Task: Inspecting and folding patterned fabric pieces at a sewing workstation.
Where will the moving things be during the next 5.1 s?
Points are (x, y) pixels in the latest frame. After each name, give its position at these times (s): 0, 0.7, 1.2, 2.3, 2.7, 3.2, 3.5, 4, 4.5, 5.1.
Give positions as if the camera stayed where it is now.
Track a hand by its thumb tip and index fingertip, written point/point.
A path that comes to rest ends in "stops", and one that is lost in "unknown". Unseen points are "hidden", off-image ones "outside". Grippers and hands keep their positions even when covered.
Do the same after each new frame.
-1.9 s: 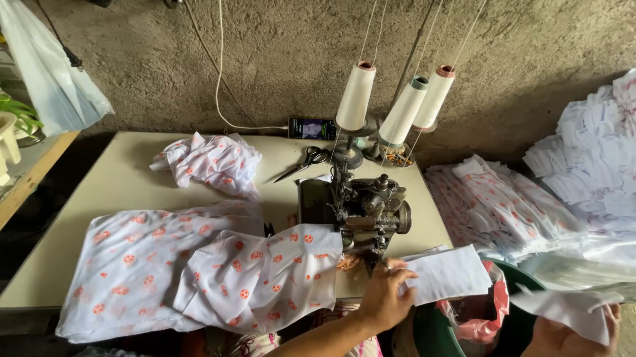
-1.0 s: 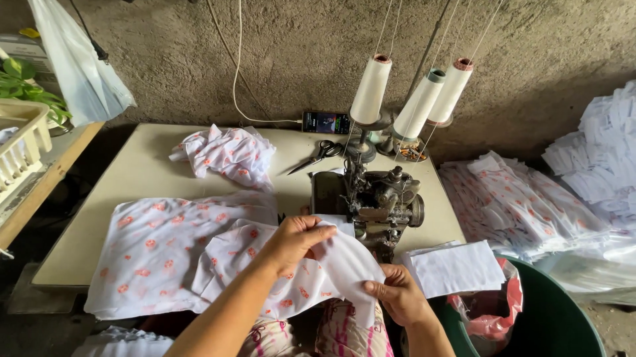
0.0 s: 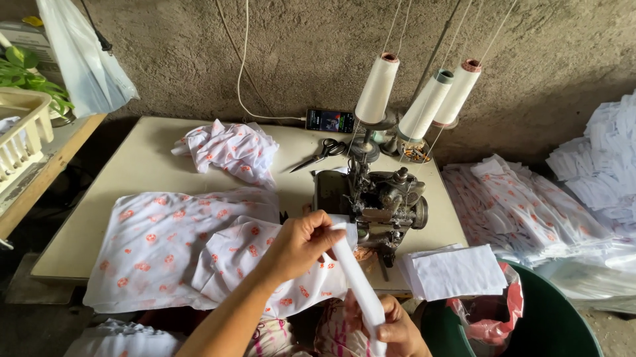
white fabric piece with orange print: (246, 258) (246, 258) (246, 258) (273, 263) (274, 259) (274, 260) (273, 262) (274, 257) (278, 257) (278, 251)
plain white fabric strip: (358, 283) (340, 266) (351, 272) (345, 297) (348, 278) (344, 271) (346, 272) (350, 264) (352, 256) (352, 257)
left hand: (342, 235)/(334, 243) (320, 214)/(321, 207) (354, 217)/(350, 209) (371, 259)/(359, 227) (352, 260)/(345, 238) (348, 284)/(334, 298) (355, 299)/(357, 299) (318, 293)/(319, 289) (357, 263)/(361, 248) (349, 253)/(357, 242)
right hand: (379, 330)/(359, 325) (359, 311)/(354, 312) (357, 324)/(355, 328) (343, 327)/(345, 324) (344, 322)/(348, 322) (341, 324)/(343, 325) (357, 303)/(357, 300) (353, 278)/(343, 278) (367, 259)/(359, 248) (365, 256)/(360, 246)

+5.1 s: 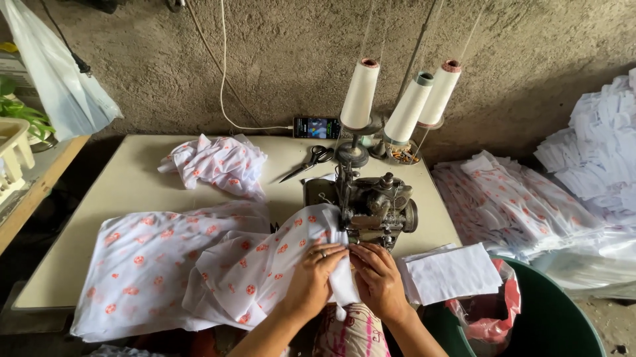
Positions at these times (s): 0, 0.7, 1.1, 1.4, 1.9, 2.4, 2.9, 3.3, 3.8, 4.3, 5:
white fabric piece with orange print: (260, 268) (266, 258) (266, 256) (260, 254) (262, 254) (257, 256) (247, 265) (250, 268) (263, 277) (265, 282) (272, 286)
plain white fabric strip: (341, 266) (335, 227) (331, 215) (329, 206) (326, 206) (326, 202) (306, 199) (325, 242) (365, 293) (300, 339) hidden
left hand: (338, 262)/(346, 251) (343, 266)/(349, 249) (344, 258)/(348, 246) (340, 251)/(345, 239) (348, 251)/(347, 246) (347, 245)/(348, 233) (335, 226)/(329, 218) (326, 253)/(325, 244) (363, 298)/(369, 296) (242, 282)/(235, 282) (254, 257)/(257, 254)
right hand: (354, 264)/(348, 254) (353, 260)/(348, 248) (356, 260)/(349, 251) (359, 260)/(348, 248) (356, 258)/(347, 250) (377, 285)/(367, 280) (346, 307)/(337, 301) (343, 315)/(335, 312) (333, 315)/(345, 300) (291, 342)/(290, 338) (303, 331)/(306, 296)

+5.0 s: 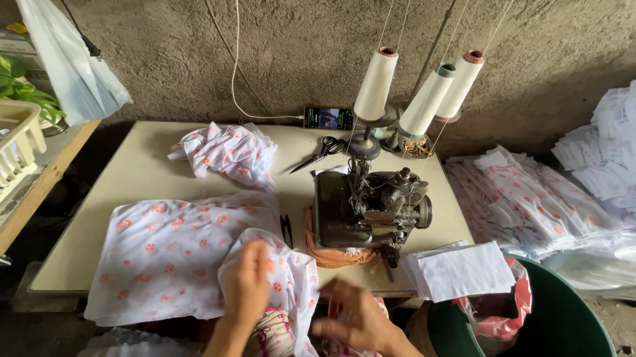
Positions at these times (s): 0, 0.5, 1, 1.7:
white fabric piece with orange print: (281, 280) (307, 327) (290, 261) (292, 277)
left hand: (263, 250)/(266, 247) (253, 335)/(262, 316) (343, 183)/(320, 199) (337, 220)/(332, 217)
right hand: (314, 328)/(316, 291) (368, 293)/(363, 294) (384, 274)/(344, 264) (327, 293)/(318, 279)

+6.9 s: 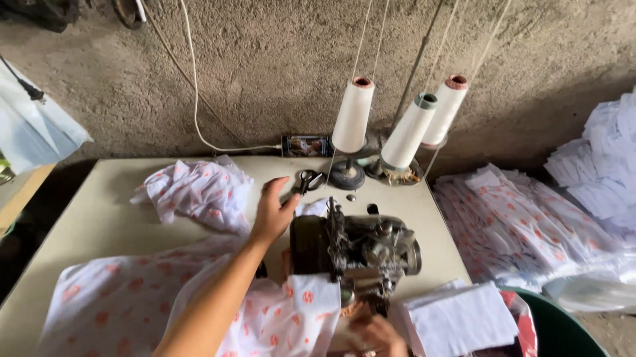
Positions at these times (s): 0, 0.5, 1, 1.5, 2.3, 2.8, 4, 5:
black-handled scissors: (300, 186) (291, 234) stops
left hand: (296, 196)/(287, 177) outside (431, 354)/(426, 344) outside/(428, 352) outside outside outside outside
right hand: (343, 345)/(349, 330) outside/(422, 350) outside outside outside outside/(417, 332) outside outside

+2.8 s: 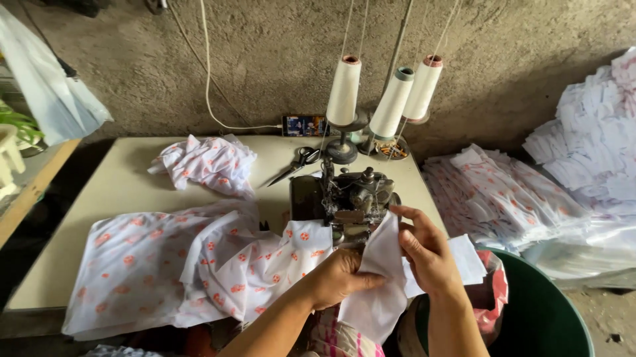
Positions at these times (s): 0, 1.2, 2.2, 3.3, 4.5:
plain white fabric strip: (380, 278) (290, 281) (309, 279) (310, 272) (322, 283)
left hand: (385, 282)/(393, 276) (274, 241)/(274, 243) (294, 227)/(297, 219) (291, 222)/(292, 213) (322, 226)/(320, 219)
right hand: (401, 233)/(390, 209) (325, 311)/(322, 315) (335, 329)/(334, 330) (330, 328)/(332, 329) (322, 336)/(326, 344)

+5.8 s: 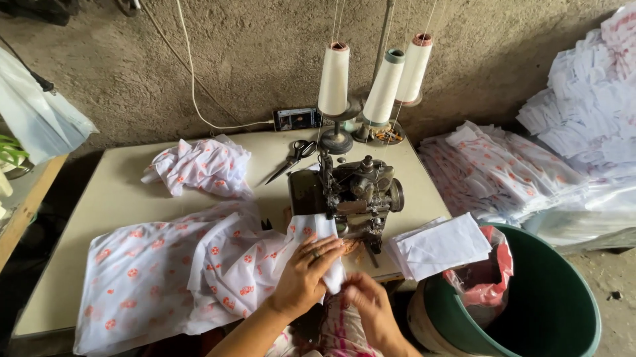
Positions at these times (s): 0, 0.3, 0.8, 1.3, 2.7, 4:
white fabric piece with orange print: (253, 268) (255, 274) (242, 276) (243, 271) (258, 253) (234, 246)
plain white fabric strip: (331, 260) (329, 258) (324, 276) (325, 259) (316, 202) (305, 190)
left hand: (341, 270)/(342, 246) (342, 320)/(354, 308) (309, 255)/(337, 238) (319, 254)/(335, 237) (331, 246)/(336, 232) (325, 225)/(327, 223)
right hand: (347, 289)/(340, 284) (329, 247)/(327, 254) (326, 291)/(330, 289) (341, 251)/(335, 241) (345, 246)/(340, 239) unknown

